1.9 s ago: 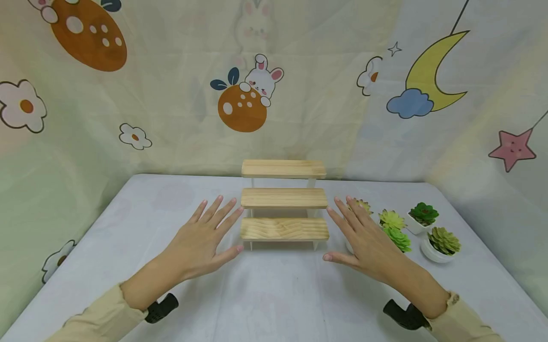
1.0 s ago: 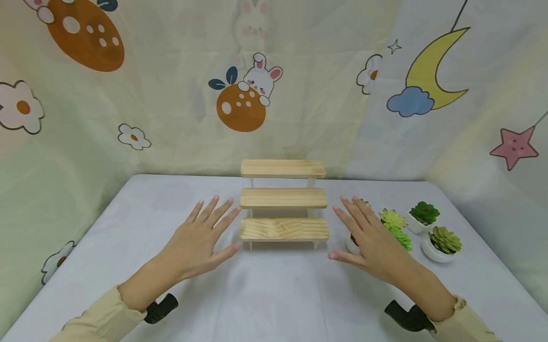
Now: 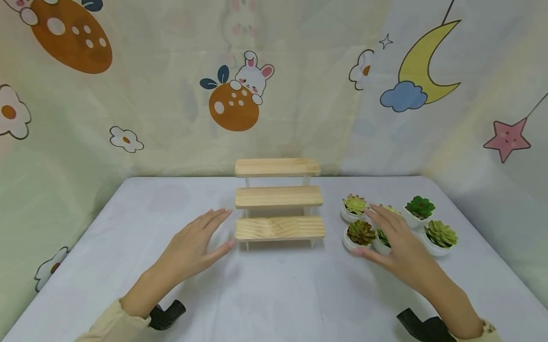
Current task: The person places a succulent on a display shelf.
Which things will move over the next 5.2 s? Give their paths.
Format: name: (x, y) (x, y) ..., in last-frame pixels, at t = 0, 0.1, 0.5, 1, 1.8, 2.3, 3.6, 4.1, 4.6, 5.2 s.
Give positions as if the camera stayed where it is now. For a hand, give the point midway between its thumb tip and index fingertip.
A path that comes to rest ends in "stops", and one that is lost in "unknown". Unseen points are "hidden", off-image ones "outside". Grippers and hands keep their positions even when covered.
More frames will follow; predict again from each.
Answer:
bright green succulent in round white pot: (384, 243) (384, 243) (384, 243) (384, 243) (384, 243) (386, 240) (392, 226) (366, 215) (326, 214) (288, 217)
left hand: (233, 227) (232, 227) (233, 227) (236, 227) (243, 229) stops
right hand: (363, 232) (367, 232) (384, 232) (396, 235) (400, 241) (396, 244) (404, 231) (375, 219) (332, 219) (290, 223)

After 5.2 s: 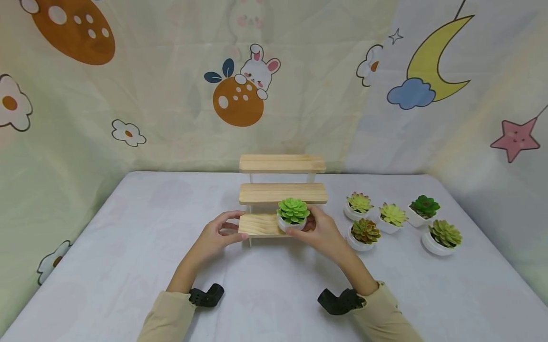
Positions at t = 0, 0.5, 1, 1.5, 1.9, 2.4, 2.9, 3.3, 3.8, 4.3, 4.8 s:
bright green succulent in round white pot: (293, 215) (278, 217) (270, 217) stops
right hand: (295, 220) (283, 223) (277, 223) (277, 222) (290, 220) (334, 212) (368, 219) (372, 231) (369, 234) (365, 235) (364, 233)

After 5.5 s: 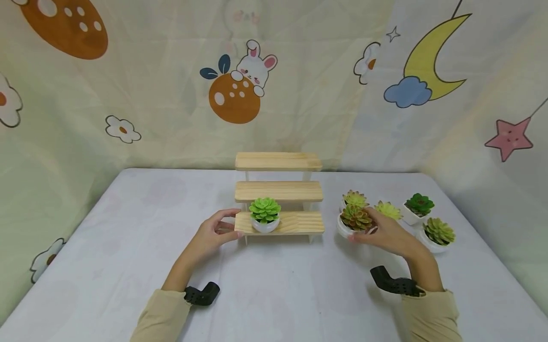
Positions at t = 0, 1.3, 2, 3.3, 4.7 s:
reddish-brown succulent in round white pot: (355, 221) (314, 216) (303, 215) (293, 214) (298, 214)
right hand: (358, 221) (319, 223) (309, 219) (298, 217) (304, 217)

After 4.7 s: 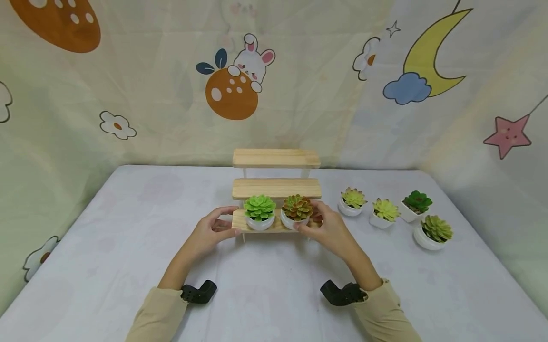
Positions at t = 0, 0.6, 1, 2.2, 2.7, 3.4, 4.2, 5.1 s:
pale yellow-green succulent in square white pot: (384, 213) (384, 213) (384, 213) (384, 213) (384, 213) (382, 212) (383, 197) (346, 184)
right hand: (302, 215) (314, 212) (354, 198) (394, 210) (391, 215) (390, 214) (392, 198) (353, 185)

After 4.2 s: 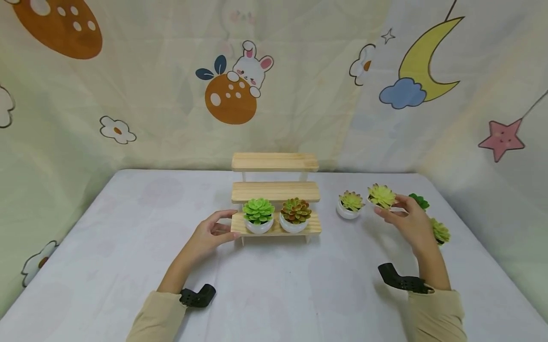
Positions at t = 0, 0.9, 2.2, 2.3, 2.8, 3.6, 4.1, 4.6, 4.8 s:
pale yellow-green succulent in square white pot: (380, 199) (344, 186) (280, 181) (281, 181) (278, 182) (264, 181) (259, 181) stops
right hand: (390, 201) (351, 188) (288, 180) (288, 180) (286, 181) (275, 180) (269, 182) stops

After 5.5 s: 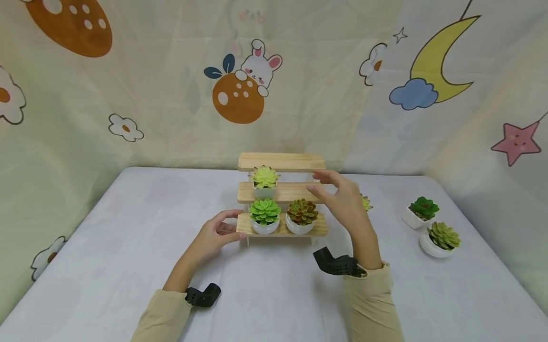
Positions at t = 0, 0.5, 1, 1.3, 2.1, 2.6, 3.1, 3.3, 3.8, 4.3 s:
pink-tipped pale succulent in round white pot: (366, 203) (366, 203) (366, 203) (366, 203) (358, 207) (357, 206) (357, 206) (357, 205) (359, 201) (357, 193)
right hand: (312, 178) (354, 179) (368, 192) (367, 201) (362, 210) (362, 210) (362, 210) (362, 209) (363, 204) (363, 194)

